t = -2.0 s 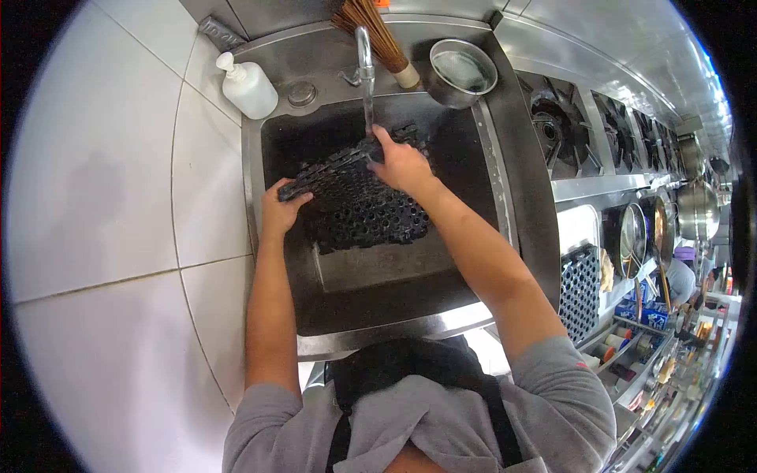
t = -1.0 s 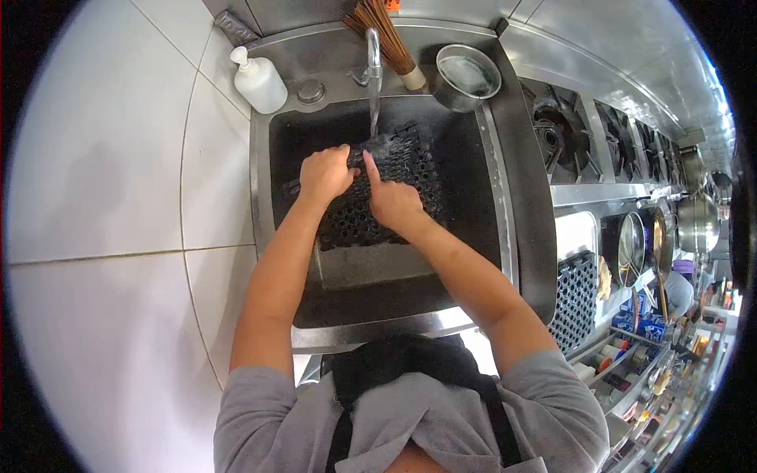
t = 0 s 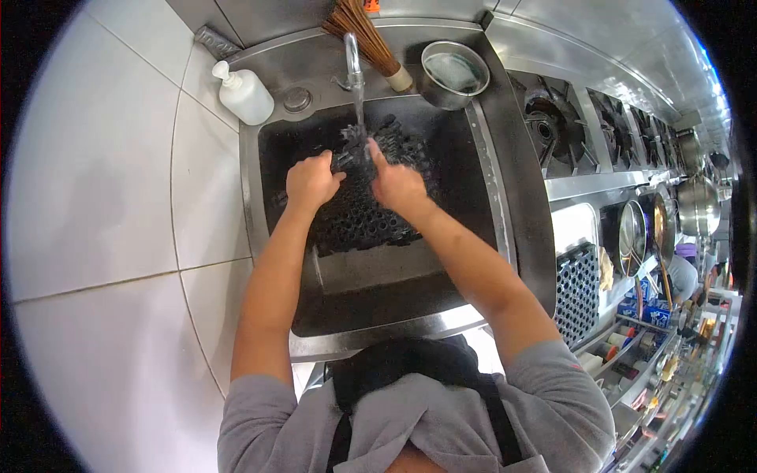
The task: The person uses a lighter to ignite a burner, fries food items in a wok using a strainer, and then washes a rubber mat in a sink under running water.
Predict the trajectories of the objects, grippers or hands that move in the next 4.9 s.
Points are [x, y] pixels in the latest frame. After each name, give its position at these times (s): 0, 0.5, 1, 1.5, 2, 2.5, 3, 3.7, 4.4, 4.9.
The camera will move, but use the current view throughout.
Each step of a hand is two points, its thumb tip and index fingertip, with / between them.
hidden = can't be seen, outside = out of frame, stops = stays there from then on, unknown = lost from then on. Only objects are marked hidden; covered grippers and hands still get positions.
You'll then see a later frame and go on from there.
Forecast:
black perforated rubber mat: [351, 168] [358, 178] [364, 153] [368, 158] [396, 158] [381, 157] [374, 154] [370, 153] [352, 168] [351, 178]
left hand: [344, 177]/[326, 163] [381, 160]/[366, 136] [340, 149]/[337, 134] [348, 162]/[338, 147] [363, 161]/[359, 150] [351, 168]/[339, 162] [341, 165]/[332, 151] [352, 161]/[340, 147] [320, 187]/[308, 175] [349, 169]/[336, 153]
right hand: [383, 183]/[373, 140] [392, 185]/[387, 160] [392, 147]/[405, 117] [384, 149]/[378, 117] [369, 177]/[353, 143] [378, 169]/[368, 135] [368, 174]/[357, 141] [390, 166]/[383, 127] [392, 166]/[384, 123] [367, 187]/[347, 146]

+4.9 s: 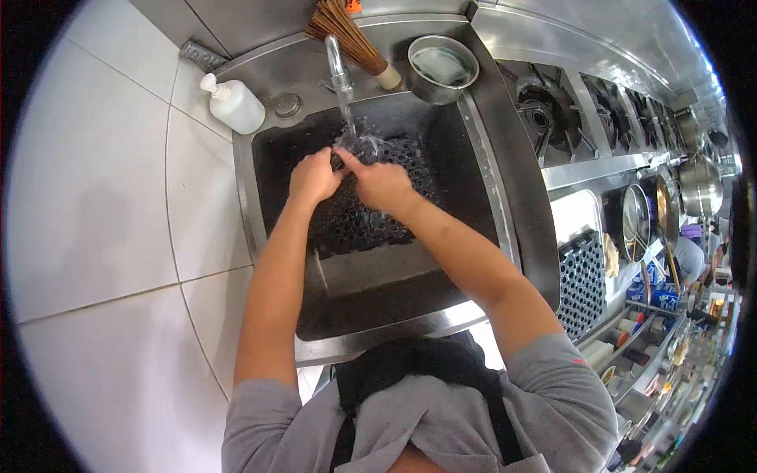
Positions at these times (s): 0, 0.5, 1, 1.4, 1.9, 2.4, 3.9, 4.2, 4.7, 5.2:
black perforated rubber mat: [345, 180] [358, 187] [357, 170] [347, 203] [369, 302] [398, 257] [337, 160] [342, 145] [336, 143] [373, 147]
left hand: [343, 171]/[329, 155] [355, 172]/[344, 159] [313, 171]/[305, 157] [264, 218]/[259, 193] [294, 304]/[282, 290] [319, 267]/[321, 259] [318, 201]/[307, 173] [313, 186]/[309, 156] [289, 177]/[288, 144] [333, 155]/[343, 126]
right hand: [362, 188]/[338, 148] [378, 200]/[368, 166] [410, 164]/[422, 155] [428, 204]/[415, 167] [409, 321]/[389, 301] [450, 257]/[447, 222] [357, 182]/[361, 168] [359, 167]/[365, 158] [409, 189]/[410, 188] [416, 203]/[416, 197]

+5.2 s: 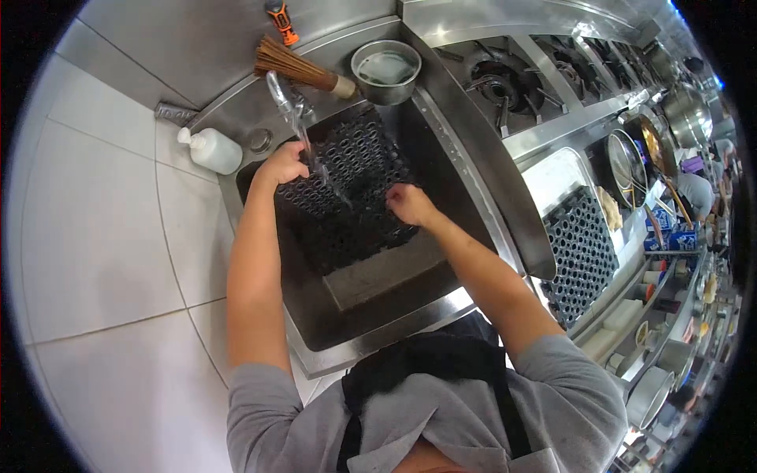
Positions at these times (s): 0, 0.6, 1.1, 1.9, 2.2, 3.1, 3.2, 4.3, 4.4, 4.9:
black perforated rubber mat: [339, 160] [356, 162] [331, 185] [321, 204] [311, 202] [319, 247] [360, 304] [393, 224] [457, 212] [607, 268]
left hand: [305, 175]/[309, 147] [320, 169]/[319, 138] [310, 216]/[308, 189] [252, 274]/[247, 231] [259, 300]/[243, 259] [294, 303]/[272, 294] [302, 332]/[283, 326] [320, 251]/[299, 233] [375, 236]/[342, 195] [599, 251]/[599, 232]
right hand: [391, 201]/[391, 196] [397, 240]/[397, 237] [415, 250]/[413, 248] [418, 208]/[418, 193] [383, 218]/[380, 203] [377, 269]/[367, 247] [409, 310]/[394, 300] [466, 236]/[490, 206] [554, 248]/[557, 219] [629, 297]/[623, 301]

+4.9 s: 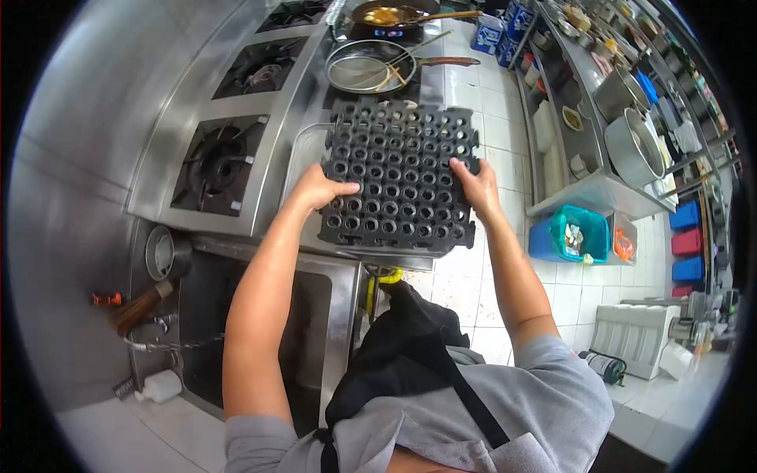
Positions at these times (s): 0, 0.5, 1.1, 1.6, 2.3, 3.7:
black perforated rubber mat: [400, 175] [396, 183] [374, 178] stops
black perforated rubber mat: [254, 352] [254, 352] [254, 352] [252, 331] [251, 320] [210, 374]
left hand: [357, 189]/[348, 172] [361, 200]/[350, 187] [145, 319]/[155, 317] [253, 368]/[259, 374] [265, 338]/[268, 350] [219, 379]/[206, 369]
right hand: [453, 162]/[463, 165] [440, 181]/[461, 171] [278, 265]/[272, 244] [264, 328]/[265, 312] [265, 295]/[259, 273] [186, 351]/[185, 348]

